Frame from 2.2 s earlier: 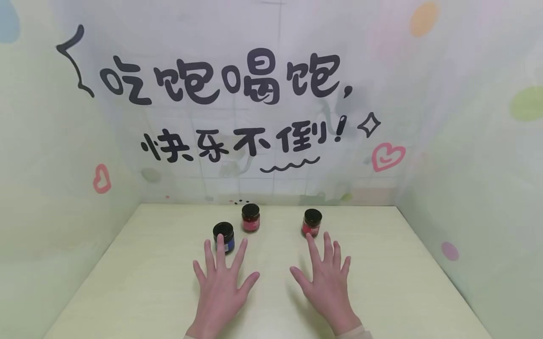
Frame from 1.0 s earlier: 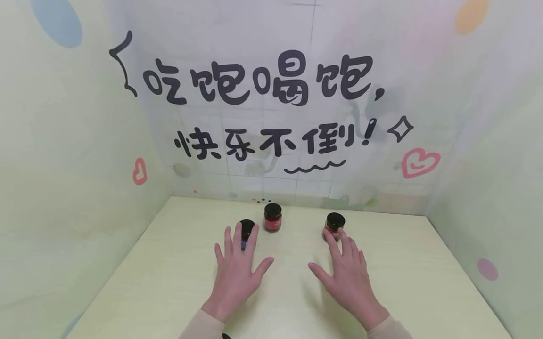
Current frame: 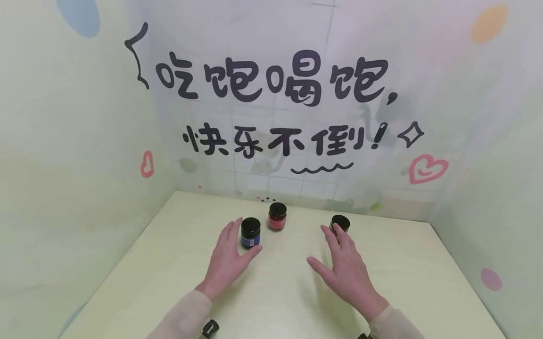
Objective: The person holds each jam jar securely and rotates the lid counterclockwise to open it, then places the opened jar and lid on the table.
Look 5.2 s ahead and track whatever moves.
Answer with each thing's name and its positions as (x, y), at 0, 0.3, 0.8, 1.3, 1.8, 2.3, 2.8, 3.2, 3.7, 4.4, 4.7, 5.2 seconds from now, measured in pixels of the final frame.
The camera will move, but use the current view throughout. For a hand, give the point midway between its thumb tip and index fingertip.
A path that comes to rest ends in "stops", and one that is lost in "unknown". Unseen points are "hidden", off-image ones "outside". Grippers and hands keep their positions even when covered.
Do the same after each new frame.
blue-labeled glass jam jar: (250, 235) (250, 235) (250, 235) (250, 235) (250, 235) (250, 235) (250, 234) (250, 234) (250, 233) (253, 234) (256, 236) (262, 239)
black jar lid with white underside: (250, 224) (250, 224) (250, 224) (250, 224) (250, 224) (250, 226) (251, 225) (252, 225) (252, 225) (257, 227) (262, 228) (269, 232)
left hand: (243, 231) (240, 230) (238, 229) (240, 228) (241, 229) (243, 228) (246, 231) (248, 234) (248, 233) (251, 234) (254, 236) (260, 240)
right hand: (308, 241) (306, 240) (301, 241) (290, 240) (284, 237) (284, 233) (282, 231) (283, 227) (287, 222) (291, 225) (293, 227) (300, 232)

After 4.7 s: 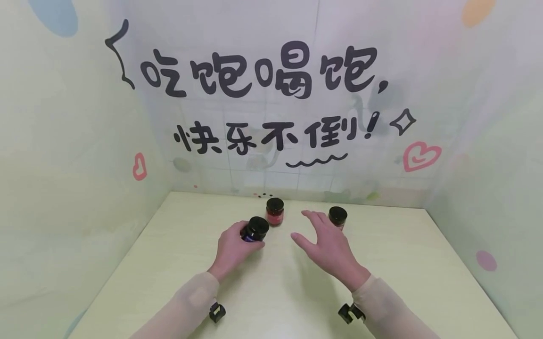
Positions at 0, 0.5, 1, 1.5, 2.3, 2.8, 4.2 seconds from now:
blue-labeled glass jam jar: (254, 233) (260, 236) (265, 243) (272, 249) (286, 259) (291, 264) (297, 275)
black jar lid with white underside: (259, 225) (266, 229) (273, 235) (282, 242) (300, 253) (306, 258) (311, 266)
left hand: (251, 233) (258, 237) (264, 244) (272, 251) (286, 262) (291, 266) (297, 276)
right hand: (290, 222) (296, 227) (299, 231) (299, 234) (297, 243) (296, 249) (294, 261)

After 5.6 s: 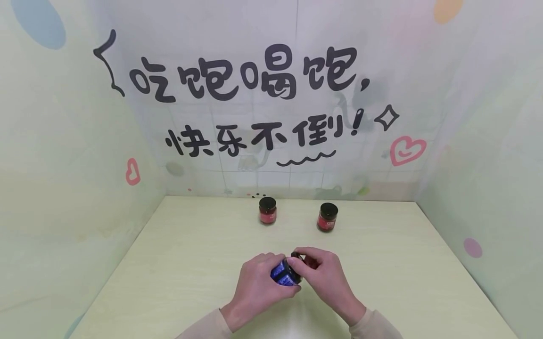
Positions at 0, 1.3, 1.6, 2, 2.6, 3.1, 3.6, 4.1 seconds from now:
left hand: (287, 275) (290, 278) (290, 277) (291, 276) (292, 278) (294, 278) (295, 280) (294, 284)

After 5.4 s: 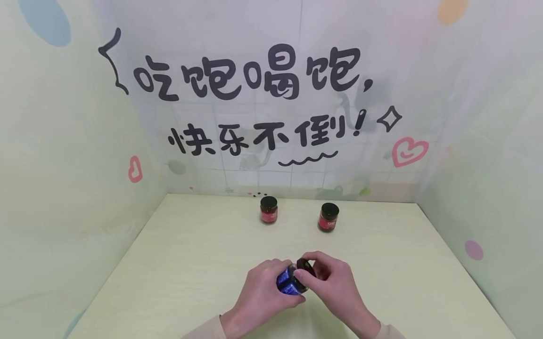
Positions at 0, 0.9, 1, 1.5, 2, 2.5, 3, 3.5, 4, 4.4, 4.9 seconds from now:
right hand: (290, 266) (287, 269) (287, 270) (289, 272) (290, 266) (289, 274) stops

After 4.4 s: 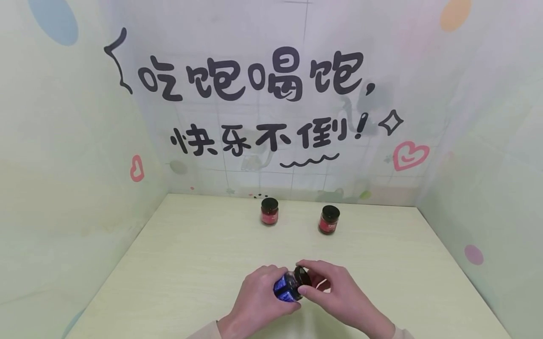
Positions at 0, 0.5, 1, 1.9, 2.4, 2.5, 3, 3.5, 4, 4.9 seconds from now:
blue-labeled glass jam jar: (289, 285) (289, 286) (289, 286) (290, 288) (289, 288) (289, 287) (286, 286) (282, 282) (276, 278) (261, 269)
black jar lid with white underside: (303, 278) (304, 278) (304, 279) (303, 282) (303, 281) (303, 281) (305, 279) (307, 279) (307, 280) (321, 283)
left hand: (288, 290) (287, 291) (287, 292) (285, 292) (286, 293) (285, 293) (282, 289) (277, 286) (270, 281) (260, 271)
right hand: (290, 276) (290, 277) (291, 278) (290, 277) (290, 278) (290, 278) (293, 279) (295, 282) (299, 282) (314, 286)

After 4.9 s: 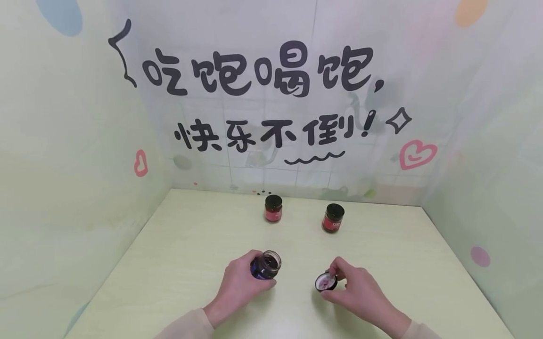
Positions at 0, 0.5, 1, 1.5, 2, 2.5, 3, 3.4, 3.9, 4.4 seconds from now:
blue-labeled glass jam jar: (266, 266) (255, 259) (243, 252) (235, 248) (228, 242) (218, 235) (214, 233) stops
black jar lid with white underside: (326, 282) (341, 283) (356, 281) (370, 281) (387, 283) (397, 283) (400, 287) stops
left hand: (264, 269) (254, 261) (243, 253) (234, 248) (227, 242) (217, 233) (211, 231) stops
right hand: (318, 285) (333, 287) (349, 285) (358, 280) (374, 281) (384, 280) (389, 286) stops

